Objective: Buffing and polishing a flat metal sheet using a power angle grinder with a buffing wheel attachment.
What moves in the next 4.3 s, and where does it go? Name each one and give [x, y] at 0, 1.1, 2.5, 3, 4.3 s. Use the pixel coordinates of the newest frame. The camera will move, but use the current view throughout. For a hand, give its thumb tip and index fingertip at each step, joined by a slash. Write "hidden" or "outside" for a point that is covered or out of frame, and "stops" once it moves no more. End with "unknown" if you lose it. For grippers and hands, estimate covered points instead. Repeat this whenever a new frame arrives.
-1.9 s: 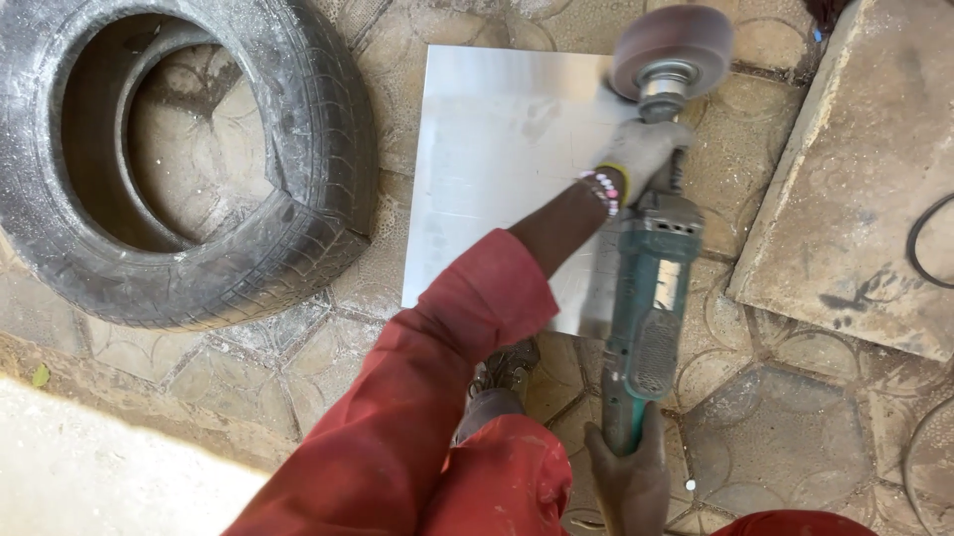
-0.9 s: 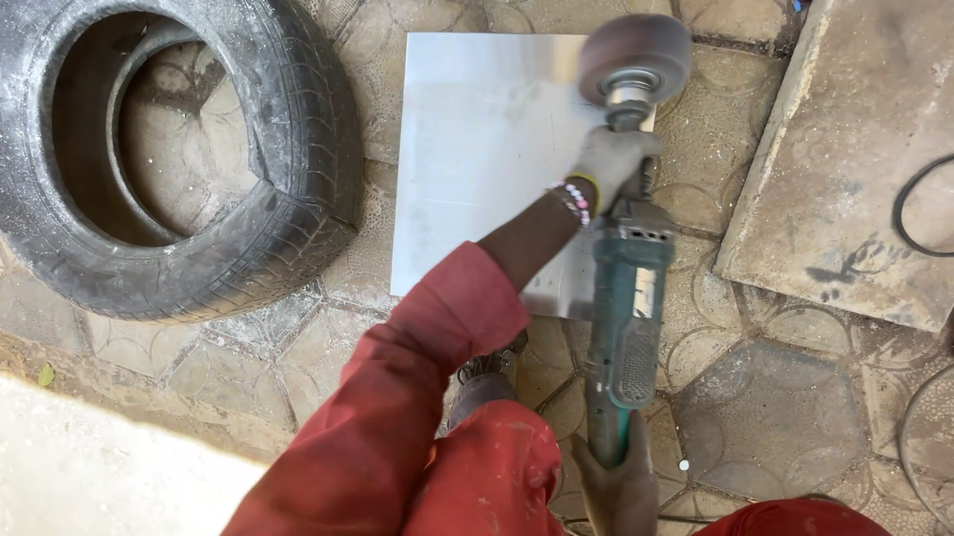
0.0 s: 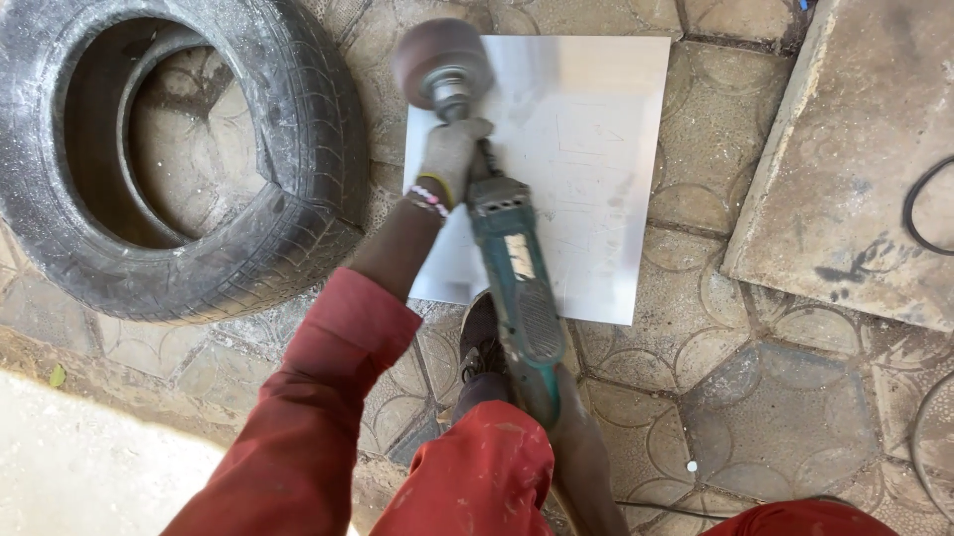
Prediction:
teal grinder with buffing wheel: [502, 213] [461, 208] [530, 239] [624, 261] [577, 252]
left hand: [491, 128]/[485, 131] [459, 130]/[446, 133] [524, 148]/[519, 151] [637, 168]/[629, 166] [581, 159]/[576, 159]
right hand: [529, 412]/[555, 367] [519, 406]/[534, 358] [543, 443]/[574, 402] [576, 469]/[631, 430] [563, 459]/[595, 423]

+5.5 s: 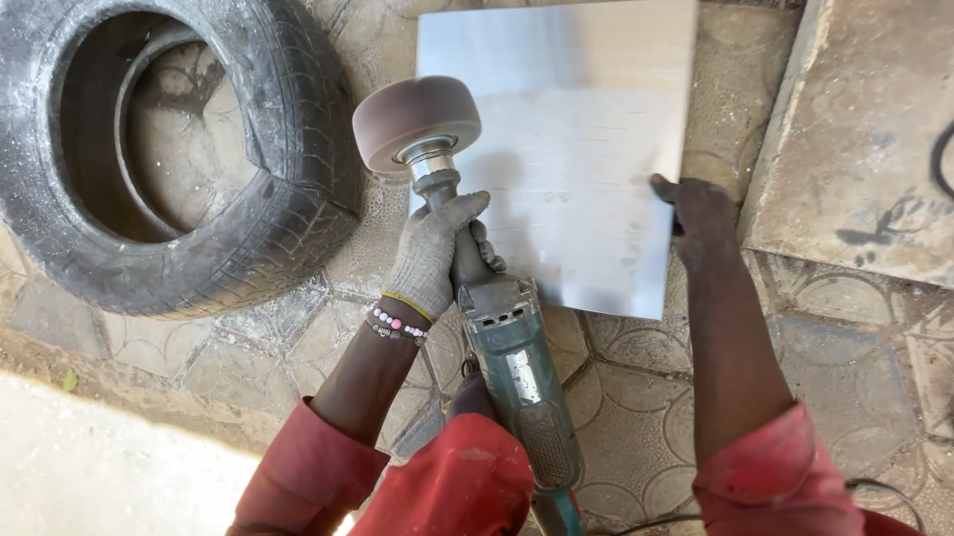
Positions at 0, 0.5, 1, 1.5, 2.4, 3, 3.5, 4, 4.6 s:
teal grinder with buffing wheel: [501, 320] [588, 260] [673, 275] [553, 234] [680, 272] [519, 208] [635, 250] [664, 274] [512, 238]
left hand: [492, 197]/[478, 214] [588, 146]/[575, 162] [708, 177]/[698, 175] [555, 138]/[549, 142] [722, 174]/[708, 177] [517, 120]/[509, 122] [649, 149]/[641, 153] [700, 175]/[686, 179] [505, 150]/[498, 156]
right hand: [649, 186]/[665, 191] [580, 455]/[641, 416] [586, 455]/[624, 453] [562, 428]/[574, 422] [589, 458]/[633, 458] [540, 396]/[563, 369] [576, 446]/[611, 432] [586, 462]/[626, 459] [537, 438]/[555, 414]

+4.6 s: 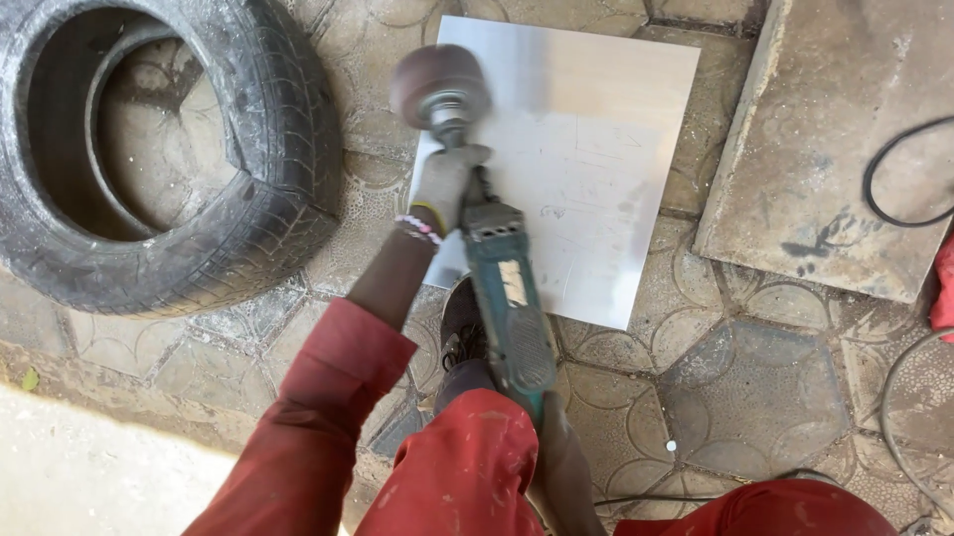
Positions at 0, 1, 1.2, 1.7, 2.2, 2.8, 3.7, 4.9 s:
teal grinder with buffing wheel: [495, 240] [478, 235] [482, 239] [664, 310] [513, 249] [633, 296] [498, 236] [522, 244]
left hand: [489, 155]/[482, 160] [470, 152]/[460, 158] [474, 154]/[465, 157] [696, 227]/[691, 234] [516, 160]/[509, 165] [657, 200]/[647, 202] [492, 150]/[483, 156] [521, 154]/[515, 157]
right hand: [516, 432]/[534, 408] [516, 418]/[527, 401] [512, 425]/[527, 414] [573, 486]/[614, 475] [530, 447]/[543, 417] [561, 481]/[609, 461] [523, 425]/[536, 418] [543, 450]/[552, 417]

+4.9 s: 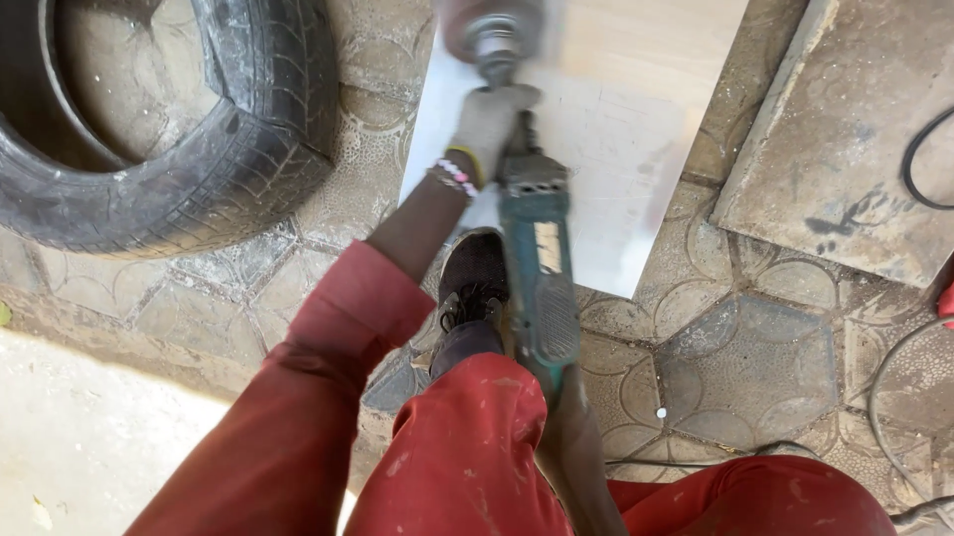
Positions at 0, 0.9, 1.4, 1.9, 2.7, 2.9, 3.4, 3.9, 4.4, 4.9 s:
teal grinder with buffing wheel: [534, 198] [483, 177] [649, 269] [527, 221] [664, 286] [625, 268] [490, 196] [663, 279] [472, 182] [660, 275]
left hand: [541, 96]/[533, 100] [481, 82]/[472, 93] [687, 167]/[679, 168] [535, 120]/[523, 125] [711, 195]/[702, 197] [665, 172]/[653, 170] [488, 100]/[479, 109] [714, 182]/[704, 180] [470, 89]/[460, 96] [706, 178]/[693, 177]
right hand: [538, 409]/[549, 378] [515, 373]/[521, 349] [554, 452]/[598, 430] [541, 417]/[557, 386] [558, 460]/[609, 433] [542, 450]/[589, 423] [522, 404]/[529, 391] [562, 457]/[602, 445] [506, 388]/[520, 373] [557, 457]/[601, 439]

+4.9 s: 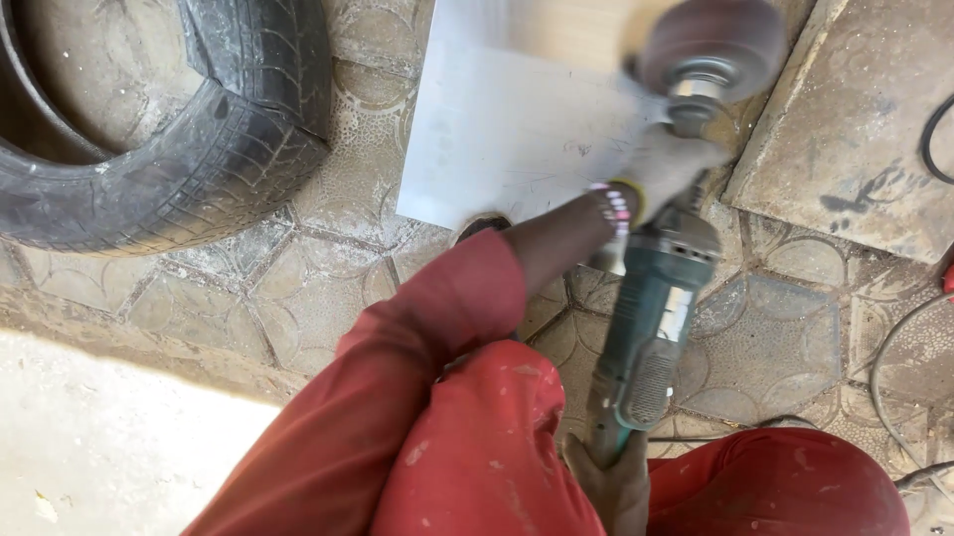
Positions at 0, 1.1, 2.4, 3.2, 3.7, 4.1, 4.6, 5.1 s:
teal grinder with buffing wheel: [672, 259] [664, 237] [696, 246] [569, 177] [671, 223] [496, 165] [585, 242] [644, 267]
left hand: [722, 158]/[708, 157] [706, 133]/[692, 137] [750, 146]/[729, 150] [578, 66]/[567, 73] [720, 123]/[705, 125] [495, 65]/[484, 71] [611, 142]/[595, 136] [692, 174]/[678, 173]
right hand: [568, 441]/[611, 421] [571, 428]/[607, 414] [583, 425]/[621, 421] [553, 380]/[572, 369] [572, 414]/[612, 391] [519, 382]/[536, 360] [531, 441]/[581, 396] [554, 451]/[599, 422]

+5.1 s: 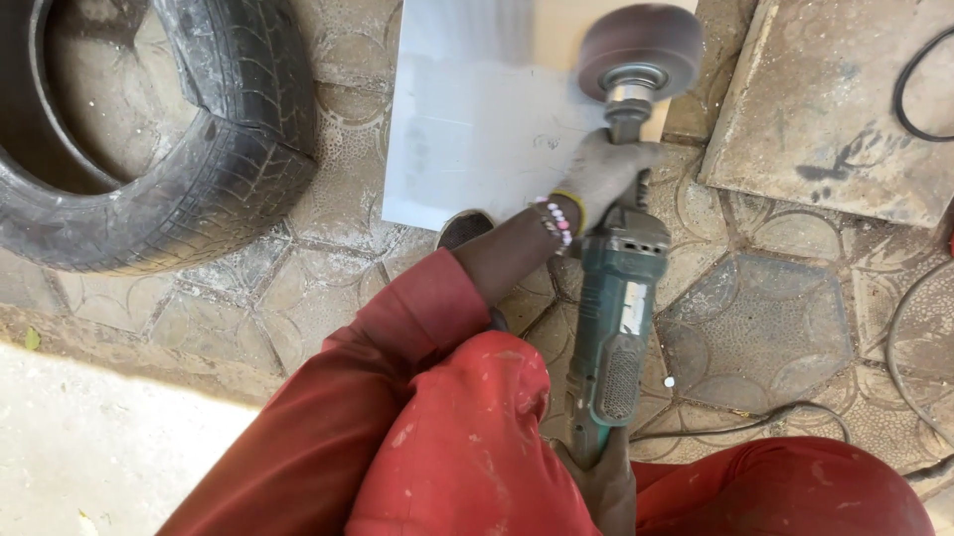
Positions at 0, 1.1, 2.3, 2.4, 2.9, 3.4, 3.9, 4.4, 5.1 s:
teal grinder with buffing wheel: [626, 255] [594, 258] [526, 247] [569, 264] [508, 239] [539, 250] [629, 279] [452, 198] [613, 265]
left hand: [661, 158]/[649, 159] [617, 153]/[601, 151] [535, 144]/[519, 144] [596, 161]/[578, 159] [519, 139]/[505, 140] [559, 150]/[543, 144] [670, 184]/[656, 176] [443, 110]/[427, 109] [649, 171]/[639, 167]
right hand: [554, 447]/[601, 417] [542, 450]/[587, 414] [528, 407]/[543, 378] [526, 408]/[542, 379] [502, 421]/[518, 386] [513, 420]/[535, 395] [541, 477]/[554, 437] [506, 385]/[517, 364] [530, 440]/[571, 411]

